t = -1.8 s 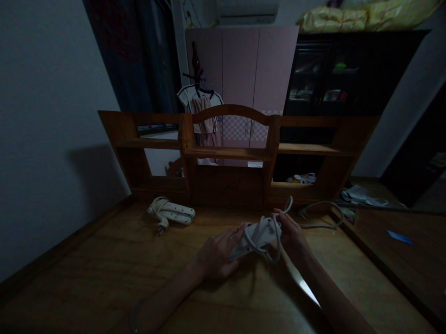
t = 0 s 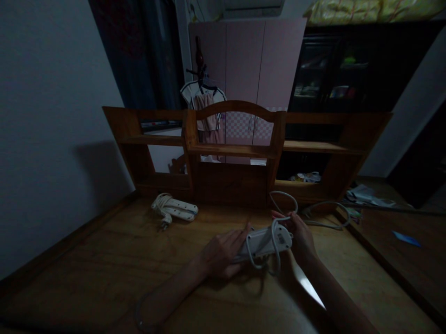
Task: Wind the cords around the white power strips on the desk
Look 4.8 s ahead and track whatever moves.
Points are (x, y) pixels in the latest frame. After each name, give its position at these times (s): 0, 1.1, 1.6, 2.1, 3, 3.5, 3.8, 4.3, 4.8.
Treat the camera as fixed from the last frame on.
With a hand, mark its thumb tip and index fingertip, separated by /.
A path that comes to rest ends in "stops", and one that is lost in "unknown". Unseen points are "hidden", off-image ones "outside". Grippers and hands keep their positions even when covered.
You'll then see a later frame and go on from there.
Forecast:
white power strip with grey cord: (263, 243) (230, 205) (243, 216) (268, 249) (267, 249) (263, 238) (252, 224) (255, 232) (253, 229)
left hand: (245, 265)/(250, 227) (231, 226)/(213, 201) (234, 243)/(221, 210) (241, 269)/(246, 241) (240, 270)/(246, 241) (237, 259)/(243, 231) (237, 248)/(233, 214) (243, 251)/(233, 214) (240, 251)/(231, 214)
right hand: (292, 212)/(288, 216) (254, 236)/(246, 233) (260, 229)/(252, 231) (280, 217)/(273, 212) unknown

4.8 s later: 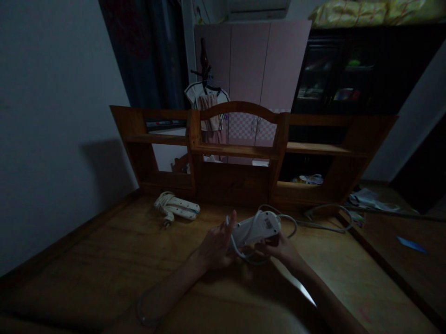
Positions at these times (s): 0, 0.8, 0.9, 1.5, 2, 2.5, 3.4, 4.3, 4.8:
white power strip with grey cord: (255, 229) (253, 237) (253, 237) (256, 232) (254, 230) (244, 222) (255, 244) (238, 219) (234, 216)
left hand: (242, 251)/(234, 214) (240, 235)/(231, 206) (238, 231)/(226, 203) (236, 227)/(238, 222) (245, 248)/(243, 216) (237, 237)/(236, 212) (240, 254)/(247, 227) (236, 233)/(231, 214) (234, 230)/(227, 213)
right hand: (259, 244)/(260, 231) (259, 236)/(264, 217) (259, 235)/(264, 218) (268, 224)/(273, 221) (265, 229)/(271, 211) (264, 231)/(266, 210) (282, 221)/(281, 222) (263, 229)/(258, 229) (252, 256)/(248, 260)

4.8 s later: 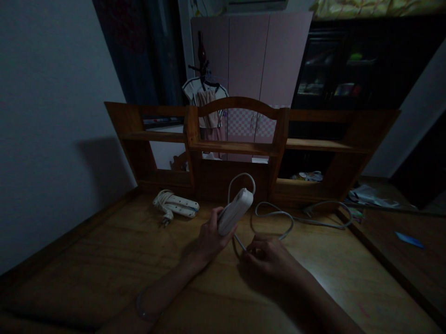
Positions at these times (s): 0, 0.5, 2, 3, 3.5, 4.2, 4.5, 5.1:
white power strip with grey cord: (233, 213) (232, 216) (207, 205) (211, 204) (210, 204) (219, 205) (219, 205) (223, 206)
left hand: (233, 227)/(226, 210) (233, 231)/(222, 212) (218, 216)/(213, 209) (219, 214)/(215, 207) (220, 213)/(215, 207) (226, 217)/(215, 203) (226, 216)/(217, 204) (228, 218)/(221, 206)
right hand: (252, 254)/(248, 257) (261, 237)/(258, 240) (268, 224)/(267, 227) (265, 225)/(263, 231) (265, 226)/(263, 234) (268, 225)/(267, 238) (282, 218)/(276, 227) (284, 216)/(284, 225)

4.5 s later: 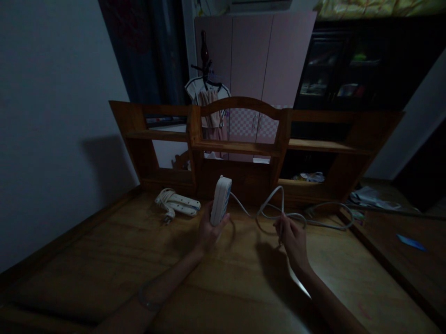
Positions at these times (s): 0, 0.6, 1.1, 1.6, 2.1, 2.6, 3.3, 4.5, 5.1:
right hand: (284, 218)/(277, 226) (285, 216)/(285, 225) (279, 218)/(278, 224) (281, 218)/(276, 223) (277, 218)/(270, 224) (270, 225)/(268, 240) (268, 226)/(267, 240) (269, 225)/(267, 237) (262, 228)/(263, 233)

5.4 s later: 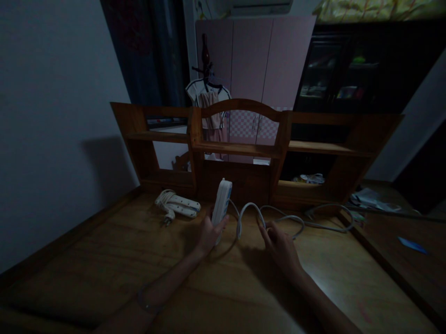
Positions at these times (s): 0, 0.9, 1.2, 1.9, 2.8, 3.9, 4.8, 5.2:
white power strip with grey cord: (221, 208) (222, 209) (223, 208) (271, 290) (267, 272) (257, 237) (238, 212) (244, 213)
left hand: (227, 216)/(220, 207) (228, 218)/(222, 208) (229, 217)/(221, 206) (245, 274)/(261, 260) (246, 266)/(258, 243) (242, 250)/(248, 220) (250, 219)/(243, 213) (252, 225)/(241, 214)
right hand: (263, 230)/(263, 232) (297, 221)/(298, 212) (282, 221)/(291, 206) (271, 228)/(284, 207) (269, 229)/(265, 224) (280, 231)/(274, 215) (270, 186)/(265, 189) (267, 176)/(262, 176)

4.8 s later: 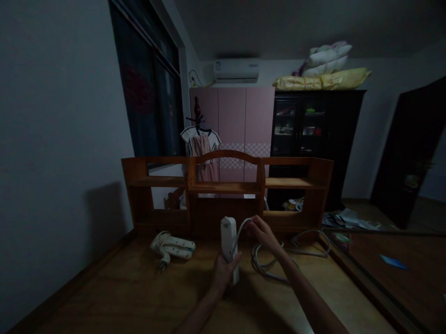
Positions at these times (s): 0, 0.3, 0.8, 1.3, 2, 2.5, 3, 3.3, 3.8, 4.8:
white power strip with grey cord: (230, 247) (234, 248) (240, 261) (247, 267) (244, 270) (243, 270) (229, 260) (225, 256) (227, 268) (227, 265)
left hand: (240, 252)/(235, 247) (242, 258)/(233, 248) (234, 254)/(251, 273) (242, 263)/(254, 274) (236, 258)/(254, 281) (239, 259)/(250, 265) (227, 243)/(233, 252) (225, 240)/(230, 246) (226, 247)/(238, 256) (227, 242)/(236, 249)
right hand: (252, 221)/(249, 224) (247, 215)/(244, 215) (257, 210)/(253, 208) (251, 219)/(248, 219) (253, 219)/(251, 219) (248, 222)/(245, 224) (237, 228)/(236, 233) (234, 226)/(234, 232) (239, 229)/(235, 231) (236, 230)/(234, 235)

